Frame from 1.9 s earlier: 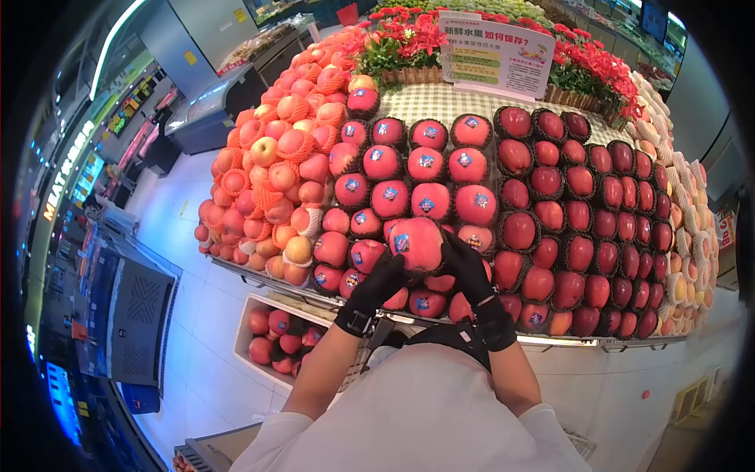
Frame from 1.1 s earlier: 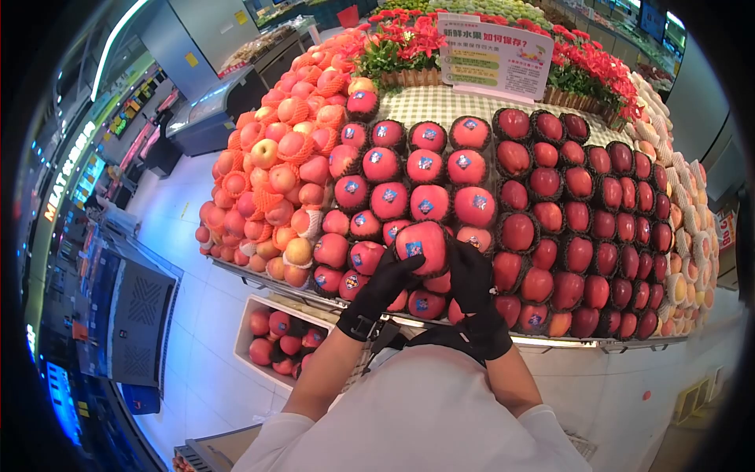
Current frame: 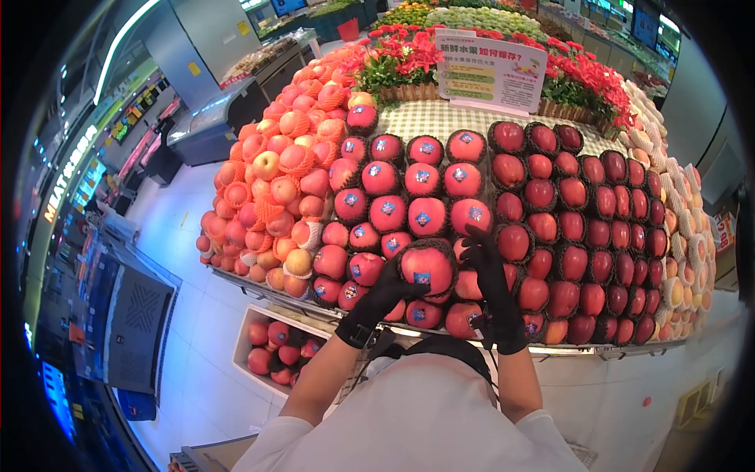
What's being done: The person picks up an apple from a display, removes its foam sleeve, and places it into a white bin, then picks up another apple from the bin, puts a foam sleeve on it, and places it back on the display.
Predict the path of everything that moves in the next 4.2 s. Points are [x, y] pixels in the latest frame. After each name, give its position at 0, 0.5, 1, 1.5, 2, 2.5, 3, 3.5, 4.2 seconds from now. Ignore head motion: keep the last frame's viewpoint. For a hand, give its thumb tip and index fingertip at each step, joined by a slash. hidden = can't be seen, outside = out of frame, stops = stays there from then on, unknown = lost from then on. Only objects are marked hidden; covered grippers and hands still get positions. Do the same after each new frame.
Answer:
red apple in black foam sleeve: [426, 269] [428, 269] [436, 265] [442, 263] [445, 263] [454, 260] [444, 253] [460, 260] [397, 230]
left hand: [430, 287]/[429, 249] [431, 291]/[413, 240] [438, 286]/[418, 231] [417, 250]/[417, 240] [416, 244]/[419, 240] [455, 298]/[440, 226] [454, 283]/[426, 222] [470, 292]/[450, 222] [411, 249]/[401, 218]
right hand: [466, 251]/[463, 234] [443, 283]/[444, 244] [447, 274]/[448, 242] [454, 265]/[451, 244] [452, 264]/[456, 245] [457, 257]/[458, 238] [474, 246]/[456, 242] [478, 254]/[465, 242] [471, 266]/[462, 250]

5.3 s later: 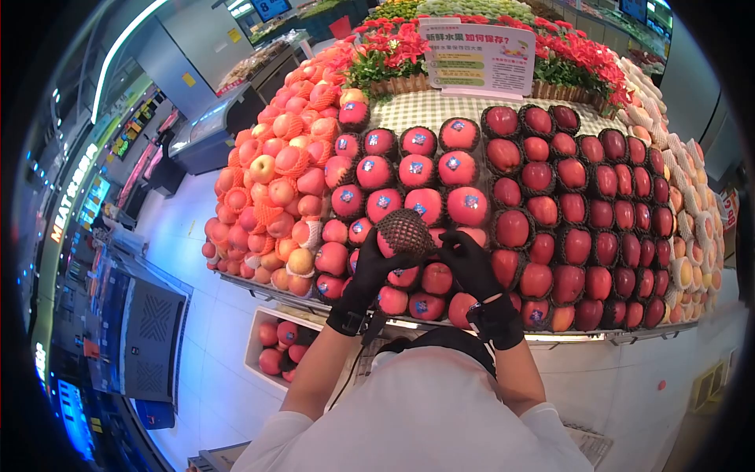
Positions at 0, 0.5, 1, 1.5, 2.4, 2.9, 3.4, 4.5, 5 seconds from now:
red apple in black foam sleeve: [402, 237] [383, 231] [371, 158] [374, 109] [386, 114] stops
left hand: [411, 257]/[397, 221] [398, 253]/[366, 209] [380, 181]/[355, 133] [381, 123]/[368, 87] [389, 128]/[392, 100] [390, 128]/[386, 98] [368, 97]/[361, 89] [300, 300]/[308, 311] [349, 321]/[357, 333]
right hand: [439, 254]/[442, 240] [452, 243]/[457, 220] [446, 252]/[454, 230] [448, 249]/[455, 231] [450, 249]/[455, 231] [448, 249]/[454, 234] [450, 250]/[454, 237] [448, 246]/[449, 244] [416, 269]/[422, 274]

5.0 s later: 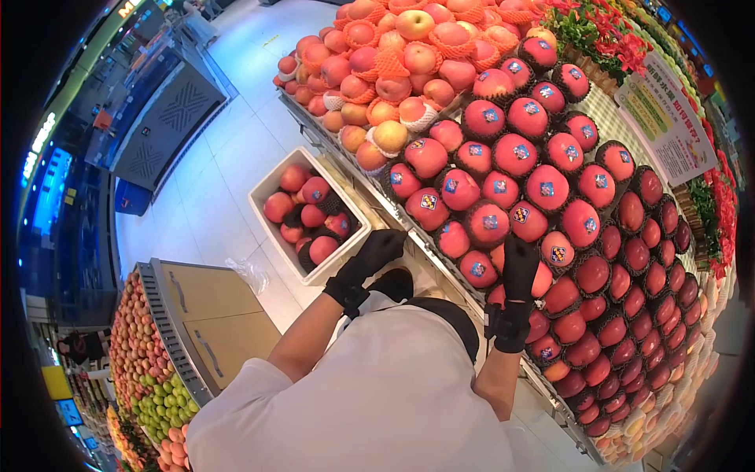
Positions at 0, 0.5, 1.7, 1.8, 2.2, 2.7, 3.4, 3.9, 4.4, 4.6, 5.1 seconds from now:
left hand: [404, 234]/[401, 250] [371, 213]/[362, 232] [298, 206]/[295, 193] [284, 195]/[286, 188] [305, 203]/[293, 187] [317, 196]/[301, 182] [322, 197]/[301, 180] [308, 194]/[291, 177] [278, 205]/[268, 190] [283, 208]/[271, 191] [275, 200]/[266, 188]
right hand: [507, 240]/[507, 247] [488, 237]/[488, 247] [384, 215]/[382, 213] [377, 214]/[375, 212] [375, 225]/[374, 224] [377, 234]/[376, 232] [375, 245]/[376, 243] [371, 244]/[369, 242] [362, 234]/[361, 233] [363, 234]/[362, 234] [371, 235]/[371, 236]

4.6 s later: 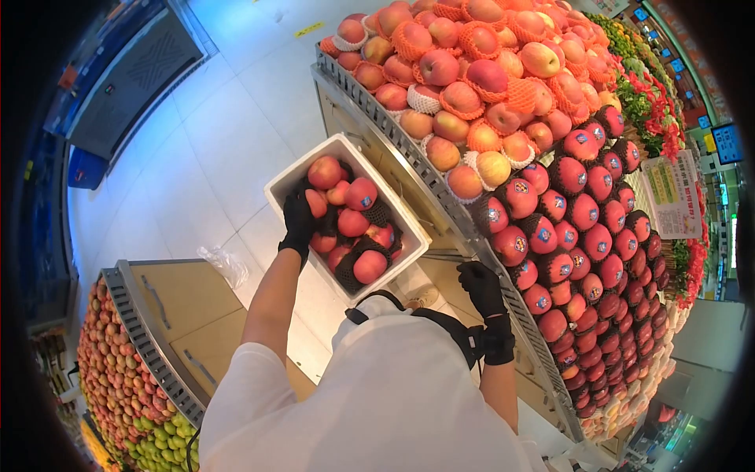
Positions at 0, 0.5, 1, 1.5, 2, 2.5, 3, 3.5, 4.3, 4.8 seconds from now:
large red apple with blue sticker: [311, 203] [312, 200] [340, 190] [443, 206] [497, 234] [495, 235] [499, 237] [520, 251] [510, 242] [511, 241]
left hand: [322, 213]/[306, 189] [328, 208]/[311, 190] [331, 197]/[337, 183] [441, 231]/[435, 182] [473, 273]/[486, 200] [473, 219]/[488, 211] [474, 230]/[493, 203] [481, 275]/[496, 187] [498, 251]/[504, 208] [496, 245]/[495, 216]
right hand: [465, 272]/[459, 270] [474, 274]/[468, 273] [468, 262]/[462, 260] [470, 250]/[482, 209] [484, 265]/[530, 212] [482, 263]/[537, 213] [509, 268]/[530, 221] [501, 288]/[554, 228] [501, 288]/[540, 223] [505, 258]/[535, 223]

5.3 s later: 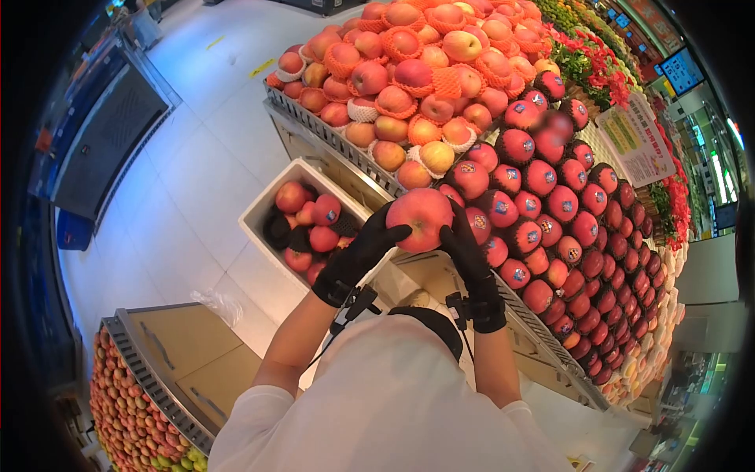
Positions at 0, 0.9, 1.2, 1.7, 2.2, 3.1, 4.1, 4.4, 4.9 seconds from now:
large red apple with blue sticker: [420, 221] [387, 237] [381, 239] [404, 235] [420, 232] [419, 231] [424, 233] [425, 237] [426, 240]
black foam net sleeve: [277, 229] [277, 229] [277, 229] [277, 229] [276, 228] [299, 222] [318, 212] [291, 213] [273, 230]
left hand: [410, 235]/[410, 200] [391, 271]/[386, 207] [385, 273]/[382, 211] [335, 232]/[325, 210] [298, 231]/[300, 229] [290, 229]/[285, 215] [308, 220]/[308, 207] [291, 220]/[292, 209] [265, 236]/[255, 229]
right hand: [436, 230]/[446, 199] [387, 268]/[395, 209] [384, 268]/[394, 217] [396, 262]/[420, 208] [414, 261]/[439, 210] [415, 260]/[438, 209] [419, 261]/[444, 212] [420, 263]/[444, 216] [423, 268]/[444, 219]

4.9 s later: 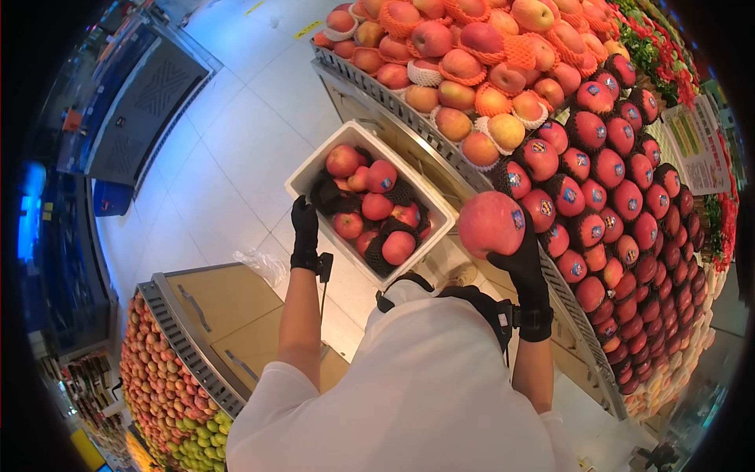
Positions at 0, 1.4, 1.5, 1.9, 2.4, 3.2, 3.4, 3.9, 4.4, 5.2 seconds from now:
black foam net sleeve: [322, 195] [306, 166] [310, 164] [325, 161] [343, 183] [347, 174] [347, 174] [347, 174] [347, 174] hidden
red apple: [399, 248] [399, 248] [399, 248] [399, 248] [399, 248] [401, 242] [402, 242] [403, 242] [381, 227] [332, 198]
left hand: [313, 202]/[303, 194] [295, 168]/[290, 162] [300, 168]/[292, 158] [320, 168]/[324, 151] [344, 195]/[343, 185] [411, 249]/[406, 231] [408, 245]/[407, 232] [410, 242]/[415, 236] [388, 242]/[380, 212] [340, 187]/[343, 180]

